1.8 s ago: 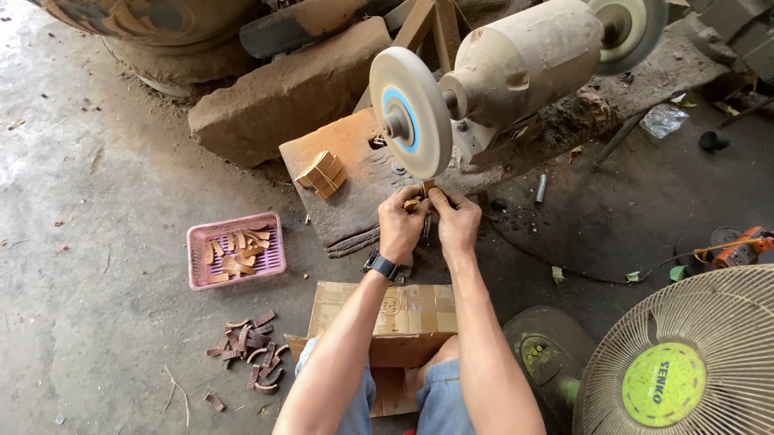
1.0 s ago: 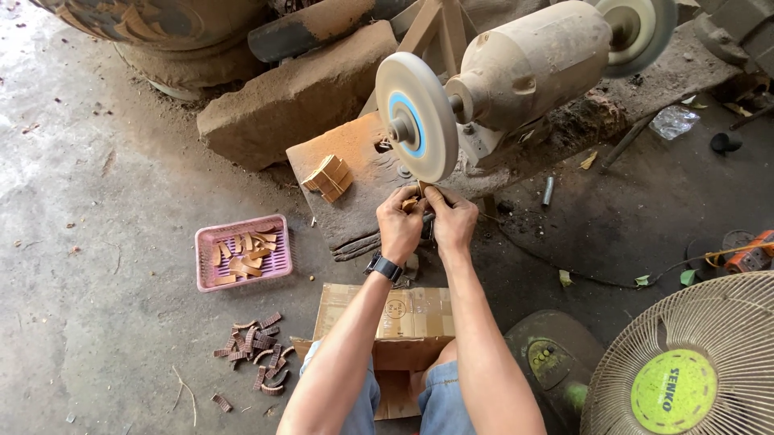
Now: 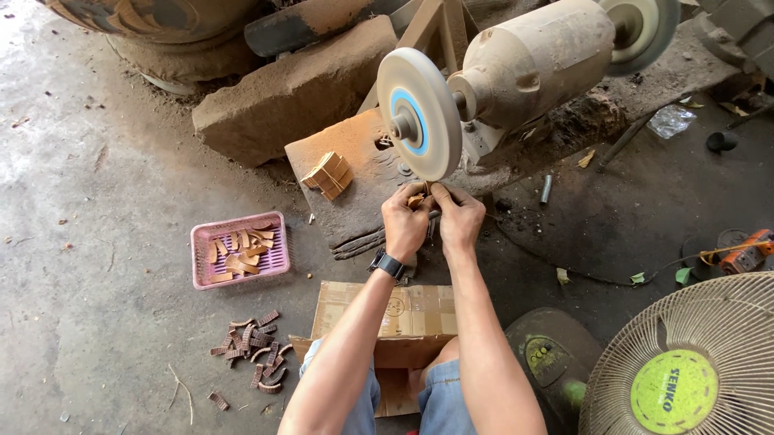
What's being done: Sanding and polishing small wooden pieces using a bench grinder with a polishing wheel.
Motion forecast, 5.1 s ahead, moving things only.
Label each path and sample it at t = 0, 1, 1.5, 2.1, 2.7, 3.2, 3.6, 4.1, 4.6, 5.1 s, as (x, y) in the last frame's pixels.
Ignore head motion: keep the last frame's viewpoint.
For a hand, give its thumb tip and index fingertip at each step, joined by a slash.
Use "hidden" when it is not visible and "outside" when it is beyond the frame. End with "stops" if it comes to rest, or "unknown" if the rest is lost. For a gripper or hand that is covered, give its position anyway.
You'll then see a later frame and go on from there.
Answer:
handful of small wooden pieces: (416, 199) (397, 205) (403, 191) (387, 200) (399, 199) (396, 196) (394, 190) (396, 191) (399, 197) (399, 190)
left hand: (432, 196)/(428, 185) (421, 204)/(417, 201) (427, 181)/(427, 181) (406, 194)/(397, 185) (422, 194)/(414, 193) (419, 192)/(412, 193) (420, 184)/(413, 187) (420, 187)/(413, 189) (423, 192)/(421, 191) (422, 181)/(422, 181)
right hand: (435, 185)/(437, 179) (439, 191)/(437, 185) (446, 172)/(446, 169) (422, 184)/(419, 182) (434, 194)/(429, 180) (431, 194)/(430, 173) (429, 191)/(427, 174) (431, 187)/(428, 173) (436, 193)/(435, 180) (443, 177)/(444, 171)

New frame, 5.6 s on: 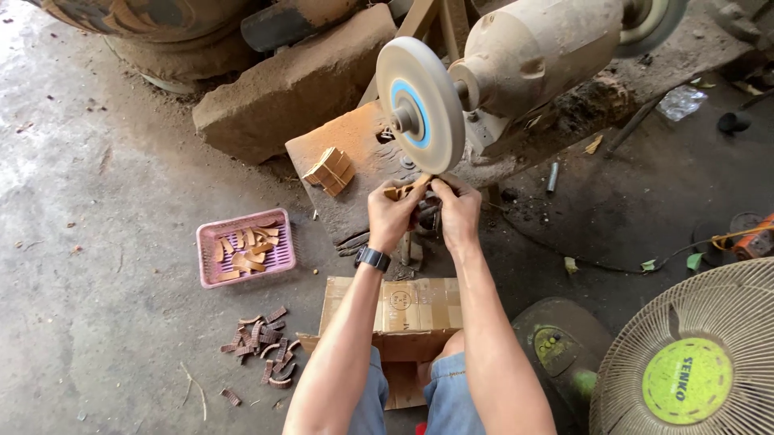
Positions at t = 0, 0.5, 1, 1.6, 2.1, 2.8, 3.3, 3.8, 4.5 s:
small curved wooden piece: (423, 180) (420, 181) (428, 181) (430, 193) (460, 205) (466, 193) (464, 192) (455, 191) (454, 189)
small curved wooden piece: hidden hidden hidden hidden hidden (438, 192) (438, 182) (429, 180) (428, 179)
handful of small wooden pieces: (397, 192) (392, 194) (400, 194) (403, 205) (409, 202) (395, 195) (423, 199) (416, 198) (415, 197)
left hand: (423, 187)/(417, 187) (418, 188)/(410, 190) (426, 189)/(418, 191) (428, 205)/(419, 205) (428, 194)/(429, 210) (410, 194)/(407, 175) (441, 198)/(433, 190) (429, 195)/(424, 189) (426, 198)/(424, 189)
right hand: (436, 181)/(433, 170) (429, 190)/(426, 173) (438, 189)/(436, 174) (436, 188)/(432, 187) (431, 207)/(433, 196) (447, 190)/(445, 185) (441, 186)/(440, 180) (432, 182)/(432, 178) (432, 181)/(433, 174)

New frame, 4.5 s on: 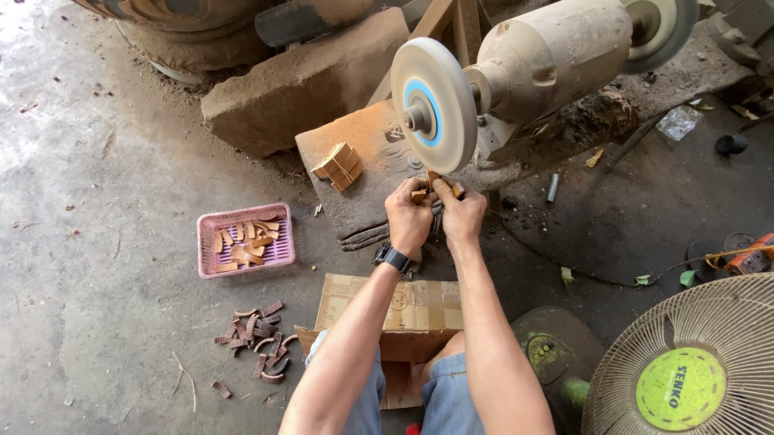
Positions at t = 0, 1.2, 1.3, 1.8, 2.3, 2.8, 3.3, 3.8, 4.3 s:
small curved wooden piece: (457, 190) (462, 192) (463, 192) (467, 195) (468, 196) (454, 200) (465, 196) (479, 187) (440, 186)
small curved wooden piece: (432, 178) (434, 180) (436, 181) (439, 183) (438, 185) (435, 192) (435, 182) (445, 177) (412, 176)
handful of small wooden pieces: (418, 195) (422, 194) (422, 195) (426, 195) (425, 196) (423, 208) (400, 197) (412, 185) (388, 193)
left hand: (429, 196)/(428, 188) (430, 196)/(431, 186) (432, 196)/(431, 187) (437, 195)/(436, 187) (437, 195)/(435, 189) (424, 208)/(422, 198) (423, 191)/(419, 188) (437, 176)/(437, 179) (405, 184)/(396, 175)
right hand: (436, 180)/(437, 173) (439, 181)/(440, 175) (440, 181)/(441, 175) (444, 180)/(445, 175) (443, 180)/(445, 175) (430, 195)/(431, 190) (440, 185)/(441, 188) (454, 169)/(456, 168) (417, 178)/(419, 181)

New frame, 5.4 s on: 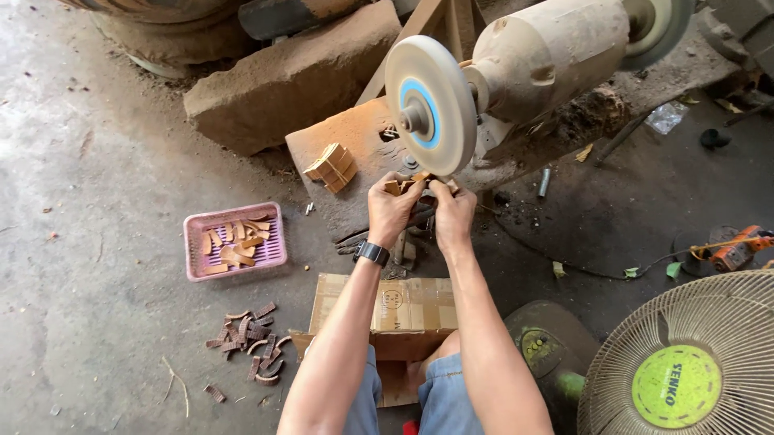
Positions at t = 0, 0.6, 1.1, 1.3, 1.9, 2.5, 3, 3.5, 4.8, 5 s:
small curved wooden piece: (452, 186) (458, 187) (457, 187) (453, 189) (454, 192) (476, 192) (437, 185) (451, 187) stops
small curved wooden piece: (421, 178) (424, 177) (428, 178) (431, 175) (426, 185) (449, 177) (407, 176) (420, 179) stops
handful of small wooden pieces: (397, 186) (401, 186) (400, 185) (399, 190) (397, 189) (409, 188) (381, 194) (393, 189) stops
left hand: (421, 181)/(415, 186) (427, 180)/(420, 187) (426, 180)/(417, 188) (420, 190)/(409, 195) (420, 185)/(418, 183) (436, 180)/(438, 181) (400, 184)/(391, 173) (420, 184)/(410, 184) (420, 189)/(414, 190) (419, 186)/(412, 190)
right hand: (434, 183)/(431, 172) (438, 182)/(434, 167) (439, 183)/(435, 170) (434, 183)/(432, 180) (432, 185)/(432, 177) (457, 178)/(455, 177) (415, 180)/(416, 179) (434, 186)/(429, 174) stops

